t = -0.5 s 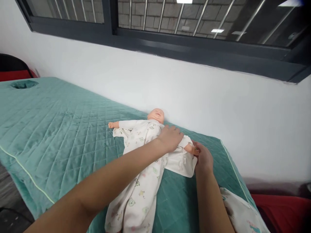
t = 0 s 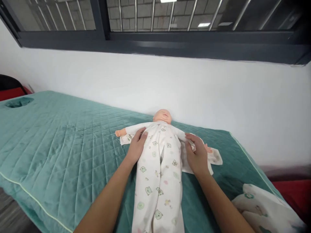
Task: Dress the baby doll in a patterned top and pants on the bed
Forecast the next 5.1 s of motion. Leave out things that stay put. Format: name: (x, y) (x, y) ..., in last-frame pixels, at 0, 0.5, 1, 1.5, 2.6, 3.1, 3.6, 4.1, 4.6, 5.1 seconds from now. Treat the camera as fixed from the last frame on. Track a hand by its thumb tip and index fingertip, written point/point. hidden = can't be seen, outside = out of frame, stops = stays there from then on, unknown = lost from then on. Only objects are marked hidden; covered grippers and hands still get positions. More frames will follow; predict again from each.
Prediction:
white baby pants with green animal print: (159, 175) (159, 159) (157, 156) (158, 160) (159, 167) (157, 173) (159, 201) (156, 218) (159, 222) (163, 210)
left hand: (146, 132)/(147, 129) (156, 128)/(157, 124) (160, 130)/(160, 125) (159, 133)/(162, 136) (163, 134)/(161, 137) (156, 134)/(150, 142) (149, 161)/(145, 159) (147, 162)/(146, 158) (149, 161)/(149, 157) (155, 152)/(153, 151)
right hand: (188, 141)/(186, 135) (181, 137)/(179, 132) (173, 141)/(177, 130) (172, 145)/(177, 131) (169, 148)/(172, 149) (166, 149)/(174, 153) (173, 151)/(175, 154) (174, 175)/(176, 178) (173, 172)/(180, 166) (173, 171)/(178, 170)

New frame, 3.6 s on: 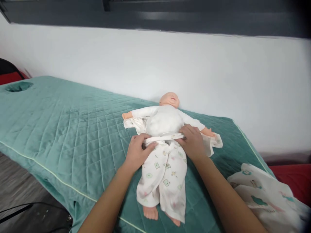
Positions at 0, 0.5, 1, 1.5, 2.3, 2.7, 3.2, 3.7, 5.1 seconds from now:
white baby pants with green animal print: (164, 172) (160, 175) (161, 172) (164, 169) (163, 170) (164, 168) (162, 164) (161, 162) (157, 174)
left hand: (153, 142)/(150, 140) (151, 143)/(150, 140) (153, 142)/(153, 139) (159, 134)/(157, 134) (157, 134)/(154, 133) (156, 133)/(154, 132) (156, 132)/(154, 131) (156, 133)/(153, 136) (147, 168)/(147, 167)
right hand: (176, 134)/(179, 137) (177, 154)/(178, 157) (176, 152)/(183, 147) (176, 151)/(181, 151) (176, 158)/(182, 163) (175, 156)/(177, 153) (173, 155)/(175, 149) (173, 148)/(176, 148) (158, 201)/(169, 178)

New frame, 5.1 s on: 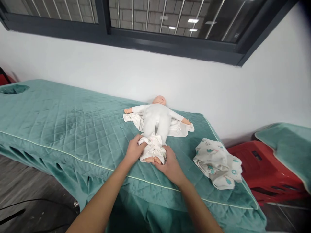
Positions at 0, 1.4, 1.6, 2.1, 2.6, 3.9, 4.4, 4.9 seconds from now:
baby doll with white cloth body: (157, 116) (157, 116) (157, 116) (157, 116) (157, 116) (140, 109) (108, 105) (106, 105)
white baby pants with green animal print: (153, 148) hidden hidden hidden (126, 93) (127, 130) (127, 130) (124, 136)
white baby top with green animal print: (176, 128) (176, 128) (176, 128) (176, 128) (176, 128) (176, 128) (176, 128) (157, 122)

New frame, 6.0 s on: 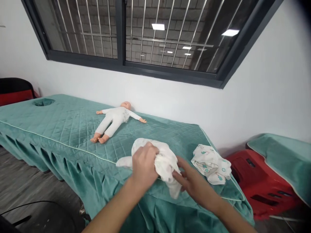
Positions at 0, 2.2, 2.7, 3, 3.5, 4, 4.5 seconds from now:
white baby pants with green animal print: (160, 162) outside hidden hidden hidden hidden hidden
white baby top with teal print: (210, 163) (210, 163) (210, 163) (210, 163) (206, 163) (171, 165) (163, 155)
white baby pants with teal print: hidden (220, 172) (220, 172) (220, 172) (212, 167) (178, 161) (174, 142)
left hand: (160, 157)/(159, 156) outside/(101, 222) outside unknown
right hand: (172, 170)/(169, 156) (151, 226)/(150, 227) unknown

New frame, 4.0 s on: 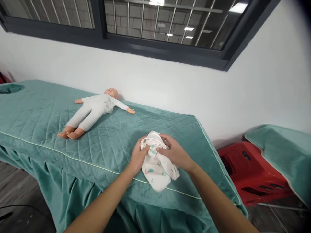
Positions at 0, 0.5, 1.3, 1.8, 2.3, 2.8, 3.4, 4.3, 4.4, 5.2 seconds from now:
white baby top with teal print: (156, 165) (148, 151) (147, 146) (153, 145) (153, 145) (154, 145) (183, 208) (166, 142) (166, 145) (151, 146)
white baby pants with teal print: (164, 162) (163, 138) (174, 150) (213, 157) (208, 156) (214, 159) stops
left hand: (150, 143)/(148, 136) (141, 137)/(142, 138) (134, 133)/(135, 138) (136, 134)/(137, 138) (137, 135)/(137, 139) (147, 121)/(146, 126) (203, 109)/(183, 111) (136, 113)/(133, 116) (136, 115)/(133, 117) (145, 128)/(144, 122)
right hand: (158, 148)/(156, 136) (169, 124)/(166, 116) (173, 147)/(176, 142) (212, 163)/(220, 151) (206, 164)/(222, 153) (177, 136)/(184, 121) (213, 150)/(186, 137) (197, 123)/(193, 125) (193, 124)/(189, 126) (151, 134)/(157, 128)

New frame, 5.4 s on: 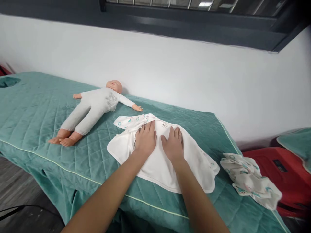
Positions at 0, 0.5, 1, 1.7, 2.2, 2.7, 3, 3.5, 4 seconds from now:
white baby top with teal print: (161, 154) (165, 144) (166, 140) (165, 141) (165, 140) (164, 143) (162, 140) (169, 141) (173, 141)
left hand: (155, 132)/(155, 120) (158, 125)/(155, 116) (159, 122)/(156, 113) (159, 125)/(153, 118) (160, 139)/(154, 129) (140, 153)/(141, 142) (126, 135)/(122, 133) (135, 137)/(135, 137) (135, 137)/(136, 136)
right hand: (164, 135)/(171, 126) (171, 129)/(176, 121) (170, 127)/(175, 120) (168, 128)/(173, 122) (168, 143)/(172, 133) (172, 179)/(172, 160) (152, 141)/(155, 129) (146, 122)/(148, 116) (148, 118)/(151, 113)

